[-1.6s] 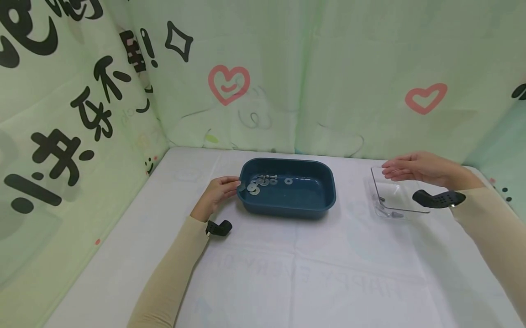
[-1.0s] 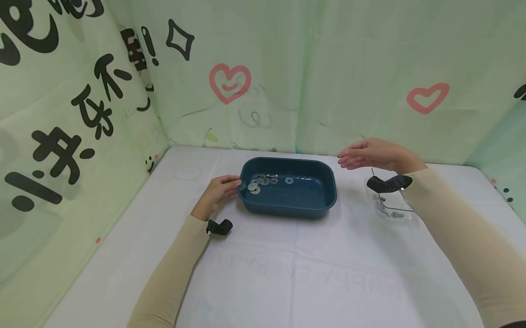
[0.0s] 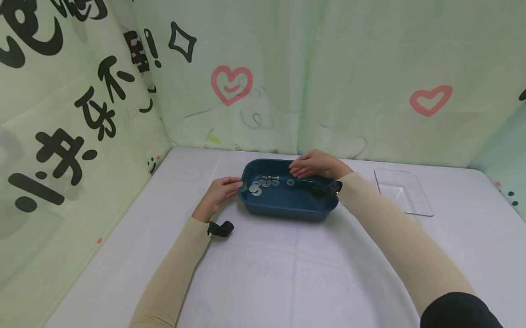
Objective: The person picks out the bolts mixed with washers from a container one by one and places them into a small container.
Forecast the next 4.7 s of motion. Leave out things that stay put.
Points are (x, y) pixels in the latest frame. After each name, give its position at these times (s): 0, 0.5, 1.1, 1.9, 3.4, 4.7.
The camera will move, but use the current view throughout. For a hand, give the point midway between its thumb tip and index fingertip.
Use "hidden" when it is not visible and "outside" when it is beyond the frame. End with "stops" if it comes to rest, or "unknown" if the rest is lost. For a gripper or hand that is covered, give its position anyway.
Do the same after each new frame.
right hand: (298, 166) (282, 173) (275, 176) (268, 179) (261, 182) (258, 183)

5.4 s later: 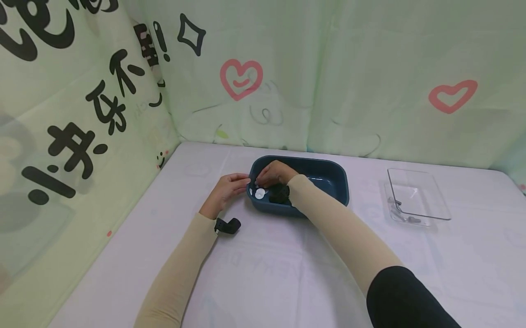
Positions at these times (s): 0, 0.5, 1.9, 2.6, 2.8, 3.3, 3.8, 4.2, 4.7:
silver hex bolt: hidden hidden (268, 177) (286, 175) (294, 174) (308, 177) (325, 179) (344, 181) (373, 181)
right hand: (264, 182) (265, 180) (274, 173) (291, 171) (298, 170) (312, 172) (330, 175) (347, 177) (374, 178)

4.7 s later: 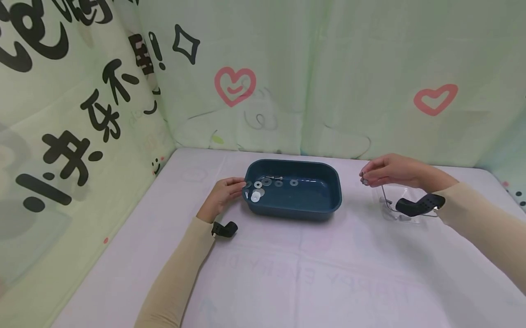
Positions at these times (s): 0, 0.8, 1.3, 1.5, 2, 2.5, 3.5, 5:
silver hex bolt: (364, 180) (403, 188) (412, 188) (411, 187) (409, 186) (395, 198) stops
right hand: (365, 178) (402, 186) (409, 186) (409, 185) (408, 184) (408, 180) (392, 170) (311, 154)

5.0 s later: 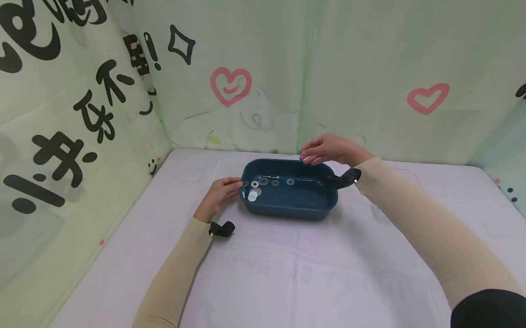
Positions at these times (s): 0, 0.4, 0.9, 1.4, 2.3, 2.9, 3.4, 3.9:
silver hex bolt: (266, 177) (266, 177) (266, 177) (266, 177) (265, 179) (259, 177) stops
right hand: (307, 154) (292, 160) (281, 168) (275, 174) (270, 176) (268, 175) stops

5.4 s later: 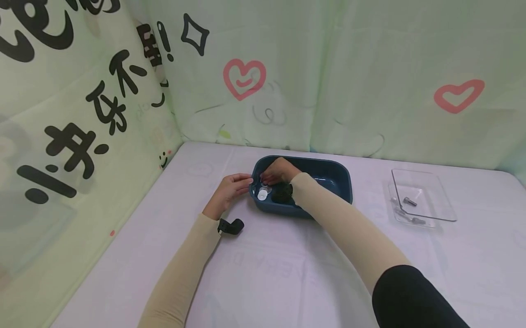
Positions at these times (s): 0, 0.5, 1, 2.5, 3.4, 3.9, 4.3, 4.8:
silver hex bolt: (263, 179) hidden hidden (275, 178) (296, 183) (322, 181) (352, 176) (397, 177)
right hand: (269, 177) (268, 179) (268, 178) (282, 171) (303, 177) (327, 174) (356, 172) (397, 172)

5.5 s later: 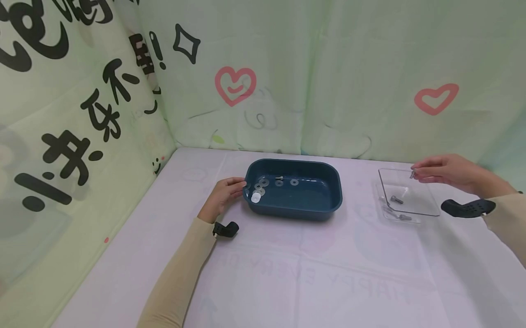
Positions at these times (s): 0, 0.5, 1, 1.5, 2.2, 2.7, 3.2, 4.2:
silver hex bolt: (413, 174) (415, 178) (388, 193) (388, 193) (388, 193) hidden hidden hidden
right hand: (414, 169) (414, 175) (422, 174) (420, 173) (402, 167) (361, 159) (325, 159) (291, 172)

